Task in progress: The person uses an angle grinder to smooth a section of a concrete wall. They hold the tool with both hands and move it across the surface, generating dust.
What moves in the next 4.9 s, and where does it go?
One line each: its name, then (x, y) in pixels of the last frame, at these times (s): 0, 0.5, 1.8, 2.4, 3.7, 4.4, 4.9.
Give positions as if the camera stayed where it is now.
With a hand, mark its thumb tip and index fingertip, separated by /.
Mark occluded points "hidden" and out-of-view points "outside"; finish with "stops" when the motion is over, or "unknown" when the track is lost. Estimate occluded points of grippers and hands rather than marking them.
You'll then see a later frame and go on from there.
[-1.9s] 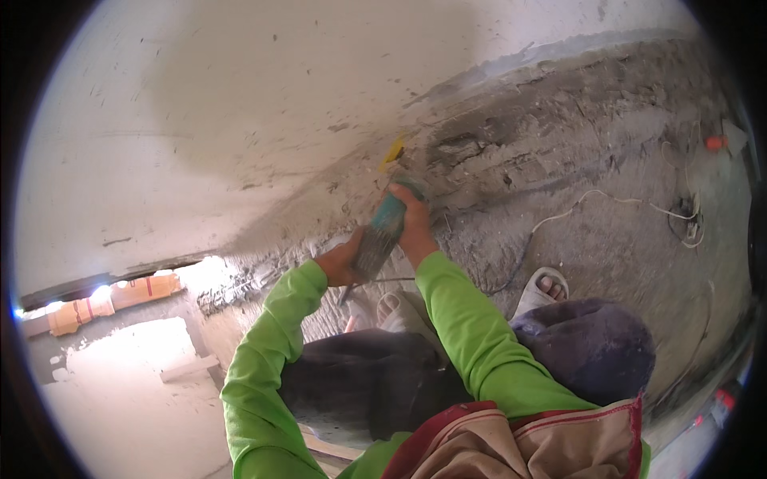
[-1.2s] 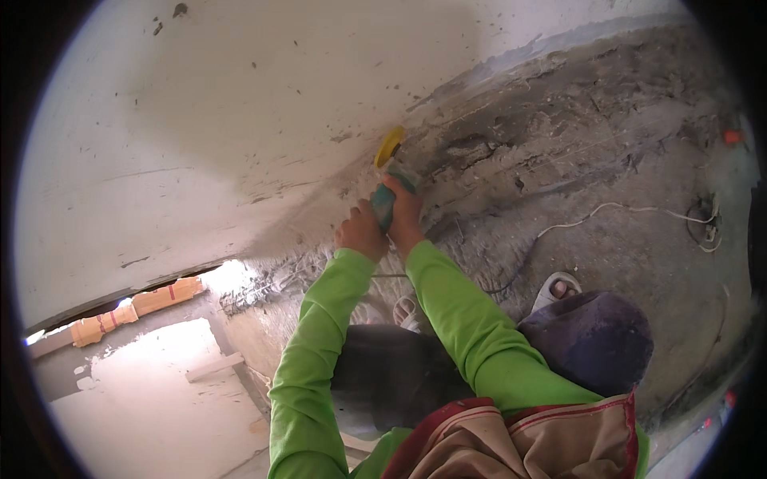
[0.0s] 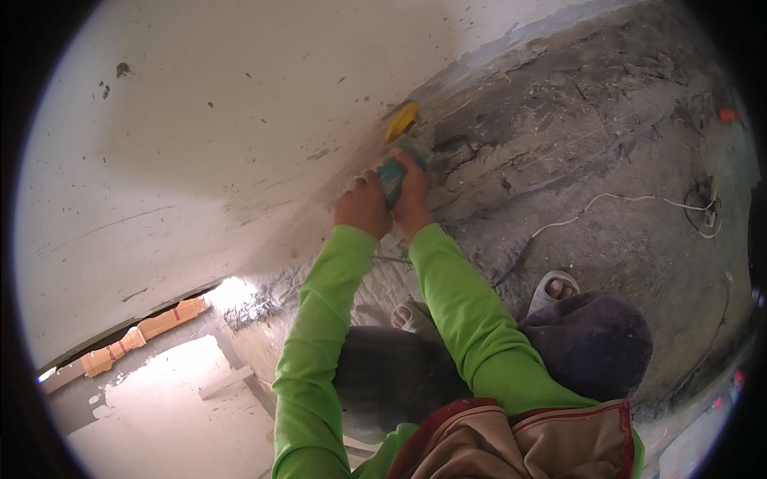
teal angle grinder with yellow disc: (394, 169) (377, 183) (379, 180) (373, 185) (383, 177) (371, 181) (384, 168)
left hand: (382, 212)/(366, 184) (364, 224)/(352, 200) (369, 222)/(356, 195) (362, 227)/(349, 201) (371, 217)/(358, 188) (359, 224)/(345, 200) (372, 213)/(357, 187)
right hand: (398, 151)/(395, 156) (380, 167)/(376, 172) (386, 160)/(381, 165) (377, 166)/(371, 172) (390, 157)/(380, 163) (377, 160)/(372, 165) (392, 147)/(391, 147)

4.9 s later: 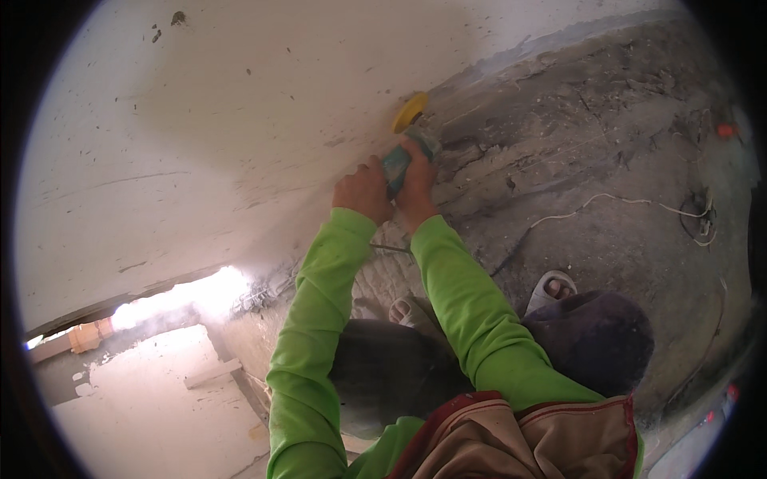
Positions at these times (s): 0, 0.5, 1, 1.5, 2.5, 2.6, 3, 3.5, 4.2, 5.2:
teal angle grinder with yellow disc: (398, 159) (369, 185) (381, 175) (362, 190) (383, 179) (376, 185) (383, 180) (377, 186) (368, 192) (372, 185)
left hand: (382, 201)/(371, 175) (359, 227)/(345, 201) (368, 216)/(355, 190) (354, 232)/(339, 209) (370, 220)/(357, 193) (366, 224)/(352, 198) (371, 218)/(359, 191) (367, 223)/(355, 196) (357, 229)/(346, 203) (358, 223)/(347, 197)
right hand: (407, 139)/(405, 140) (373, 165)/(373, 169) (386, 154)/(388, 157) (365, 172)/(372, 170) (387, 161)/(387, 165) (382, 166)/(382, 169) (388, 161)/(386, 165) (384, 165)/(380, 171) (375, 173)/(365, 180) (378, 167)/(369, 175)

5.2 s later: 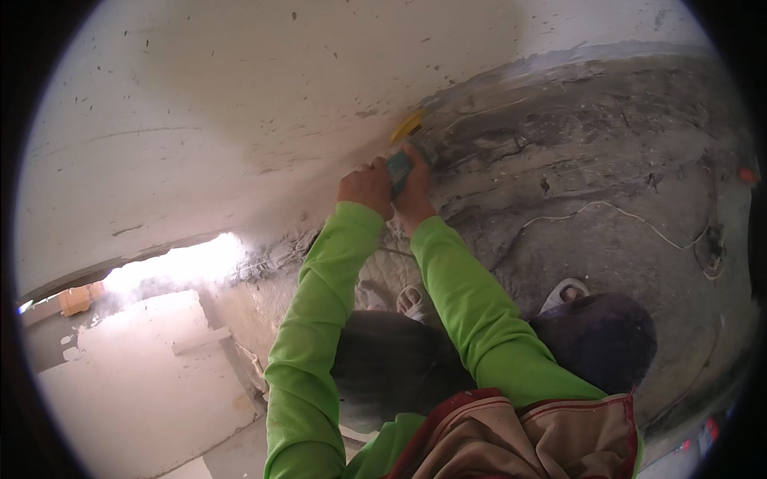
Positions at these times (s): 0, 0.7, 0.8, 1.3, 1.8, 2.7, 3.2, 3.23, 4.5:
teal angle grinder with yellow disc: (400, 164) (391, 168) (391, 167) (398, 165) (384, 174) stops
left hand: (380, 203)/(372, 173) (371, 210)/(362, 179) (373, 209)/(364, 178) (379, 208)/(369, 175) (370, 218)/(357, 188) (362, 223)/(349, 194) (366, 224)/(353, 193) stops
right hand: (408, 146)/(397, 153) (398, 150)/(393, 153) (400, 148)/(395, 151) (404, 147)/(399, 149) (390, 155)/(388, 158) (379, 160)/(379, 162) (379, 161)/(382, 160) (381, 159)/(384, 159) (386, 156)/(388, 156)

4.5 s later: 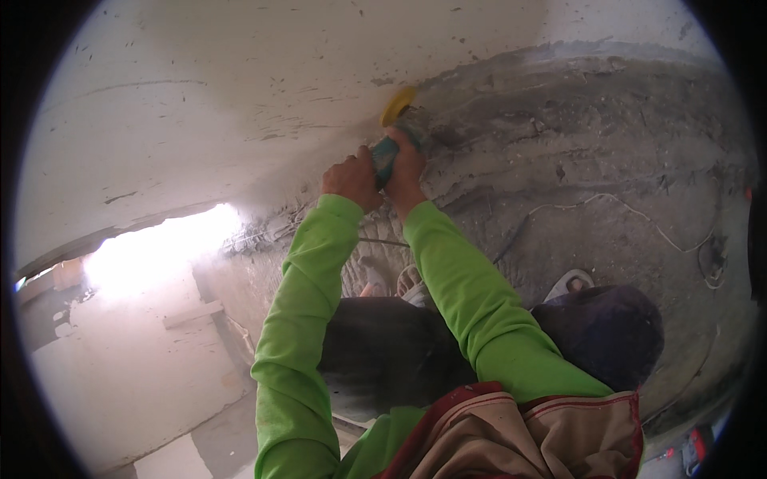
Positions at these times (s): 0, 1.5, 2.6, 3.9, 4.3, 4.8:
teal angle grinder with yellow disc: (387, 150) (383, 152) (401, 138) (415, 130) (378, 153) (380, 150)
left hand: (373, 194)/(360, 162) (367, 188)/(359, 157) (378, 172)/(375, 140) (389, 169)/(386, 133) (360, 190)/(352, 160) (362, 186)/(355, 154)
right hand: (396, 129)/(397, 130) (392, 133)/(384, 139) (412, 122)/(395, 123) (427, 112)/(414, 114) (386, 134)/(377, 140) (390, 133)/(378, 140)

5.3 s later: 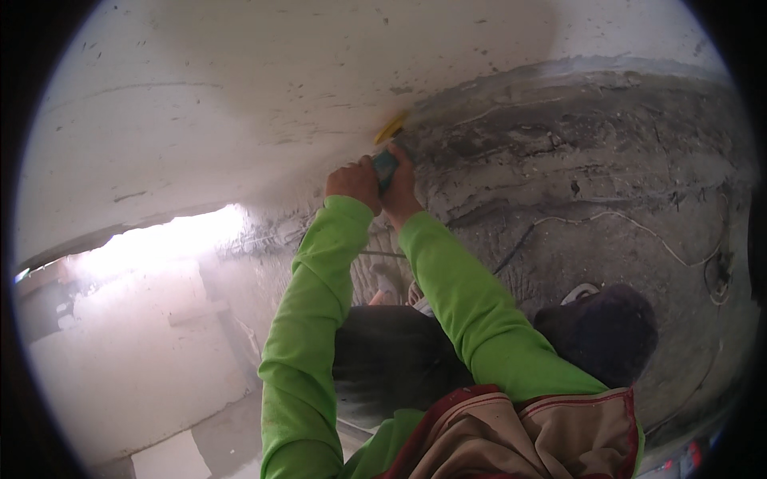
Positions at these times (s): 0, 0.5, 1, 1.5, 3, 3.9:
left hand: (366, 198)/(361, 171) (375, 196)/(369, 162) (373, 200)/(366, 167) (359, 212)/(348, 181) (368, 209)/(358, 178) (370, 202)/(364, 170)
right hand: (393, 146)/(384, 152) (406, 137)/(398, 141) (402, 139)/(399, 142) (379, 150)/(383, 150) (389, 149)/(390, 150) (398, 145)/(395, 146)

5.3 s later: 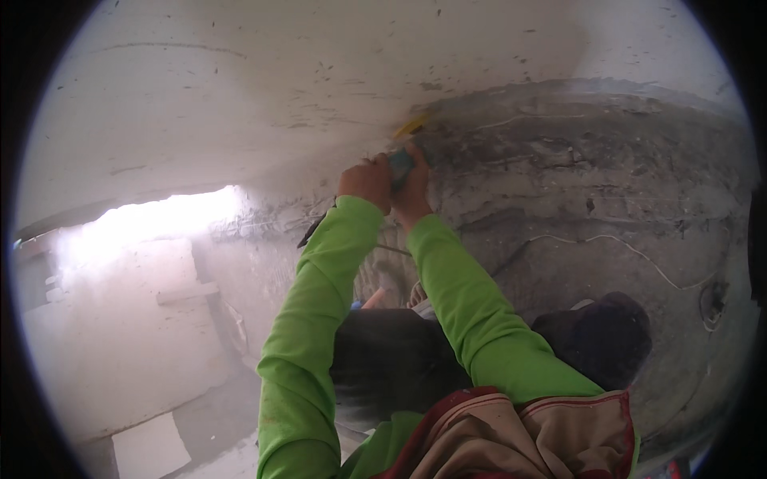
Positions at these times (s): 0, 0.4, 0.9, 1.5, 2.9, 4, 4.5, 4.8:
teal angle grinder with yellow disc: (400, 160) (388, 167) (385, 168) (380, 195) (368, 234) (352, 230) (354, 227) (365, 207)
hammer with wooden handle and blue grip: (376, 298) (376, 298) (376, 298) (376, 298) (419, 277) (321, 316) hidden hidden
left hand: (380, 194)/(378, 165) (368, 203)/(364, 172) (368, 203)/(362, 174) (354, 268)/(377, 220) (372, 311)/(364, 294) (318, 344)/(306, 336) (307, 296)/(297, 277) (354, 275)/(343, 243)
right hand: (412, 146)/(400, 150) (400, 150)/(388, 156) (395, 151)/(386, 157) (384, 169)/(375, 173) (360, 209)/(360, 219) (350, 207)/(345, 210) (356, 202)/(351, 201) (377, 183)/(368, 185)

